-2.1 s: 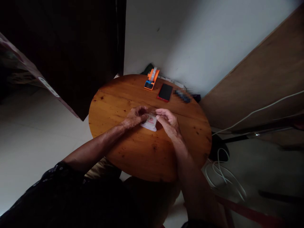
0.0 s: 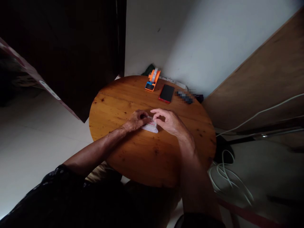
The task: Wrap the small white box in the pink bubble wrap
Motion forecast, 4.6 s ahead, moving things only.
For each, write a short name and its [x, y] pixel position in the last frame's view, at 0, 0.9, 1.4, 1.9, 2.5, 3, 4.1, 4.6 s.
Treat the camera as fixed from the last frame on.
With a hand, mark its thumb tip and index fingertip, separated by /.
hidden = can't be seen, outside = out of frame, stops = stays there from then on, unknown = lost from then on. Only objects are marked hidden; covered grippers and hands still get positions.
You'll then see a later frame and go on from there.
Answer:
left hand: [149, 119]/[148, 118] [147, 120]/[151, 120] [133, 110]/[137, 108] [133, 111]/[136, 109] [139, 114]/[143, 113] [145, 116]/[146, 115] [151, 119]/[148, 119] [149, 118]/[148, 119]
right hand: [156, 119]/[149, 114] [159, 117]/[151, 111] [165, 103]/[171, 88] [41, 206]/[41, 198] [153, 138]/[149, 141] [155, 110]/[158, 119] [153, 112]/[153, 115] [152, 119]/[150, 121]

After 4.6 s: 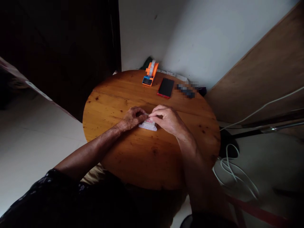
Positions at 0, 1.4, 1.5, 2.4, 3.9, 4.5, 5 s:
pink bubble wrap sheet: [148, 123] [148, 123] [148, 122] [148, 122] [149, 122] [154, 121] [155, 122]
left hand: [146, 116]/[145, 116] [146, 115]/[145, 115] [147, 115]/[146, 114] [144, 113]/[143, 111] [148, 118]/[147, 114] [153, 131]/[154, 113] [151, 133]/[153, 122]
right hand: [150, 116]/[147, 119] [152, 117]/[150, 120] [156, 112]/[153, 114] [160, 114]/[158, 112] [153, 108]/[153, 109] [166, 99]/[167, 102] [168, 101]/[167, 102]

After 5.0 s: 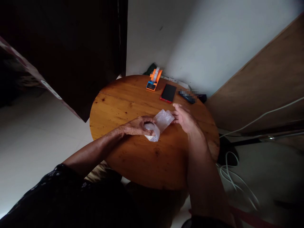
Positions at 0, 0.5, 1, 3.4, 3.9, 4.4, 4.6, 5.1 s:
small white box with red logo: [151, 129] [152, 126] hidden [152, 122] stops
pink bubble wrap sheet: [158, 125] [156, 121] [154, 127] [154, 115] [155, 116] [155, 126] [153, 125] [150, 126]
left hand: [155, 135]/[156, 124] [157, 128]/[158, 118] [151, 120]/[155, 113] [138, 112]/[141, 105] [144, 121]/[146, 122] [154, 142]/[160, 141] [150, 123]/[158, 112] [151, 135]/[153, 109]

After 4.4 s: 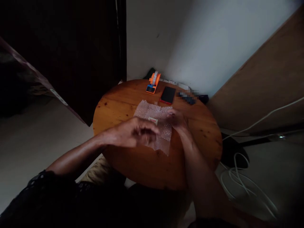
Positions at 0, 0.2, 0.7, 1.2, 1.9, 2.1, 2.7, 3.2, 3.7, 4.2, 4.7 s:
small white box with red logo: [152, 122] [152, 122] [152, 123] [169, 125] [190, 127] stops
left hand: [153, 141]/[159, 140] [150, 125]/[157, 114] [151, 136]/[153, 111] [150, 141]/[156, 118] [148, 142]/[157, 123] [150, 138]/[156, 122] [147, 129]/[147, 114] [147, 121]/[147, 110] [152, 119]/[150, 106] [151, 116]/[147, 106] [145, 112]/[146, 105]

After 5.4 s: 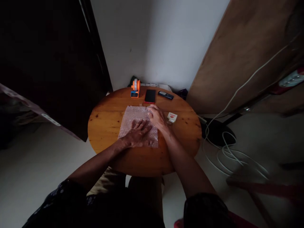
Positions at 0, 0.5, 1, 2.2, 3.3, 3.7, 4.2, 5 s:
small white box with red logo: [172, 118] [173, 119] [138, 115] [136, 124] stops
pink bubble wrap sheet: [140, 127] [137, 126] hidden [135, 128] [135, 127] [136, 120] stops
right hand: [150, 112]/[146, 108] [170, 121]/[171, 116] [133, 118]/[134, 117] [137, 130]/[136, 123] [138, 129]/[135, 120] [144, 114]/[139, 115] [139, 120]/[143, 121] [141, 121]/[144, 121]

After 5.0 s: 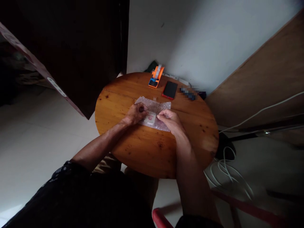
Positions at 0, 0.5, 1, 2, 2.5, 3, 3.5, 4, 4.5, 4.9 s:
left hand: [147, 113]/[146, 111] [147, 113]/[148, 110] [139, 113]/[140, 108] [141, 112]/[140, 113] [148, 119]/[151, 121] [150, 119]/[150, 119] [150, 121]/[152, 118] stops
right hand: [156, 116]/[159, 116] [151, 117]/[148, 117] [145, 120]/[143, 115] [143, 120]/[144, 116] [156, 119]/[150, 106] [169, 113]/[168, 112] [162, 119]/[168, 111] [160, 121]/[167, 109] [156, 113]/[166, 102] [155, 112]/[163, 102]

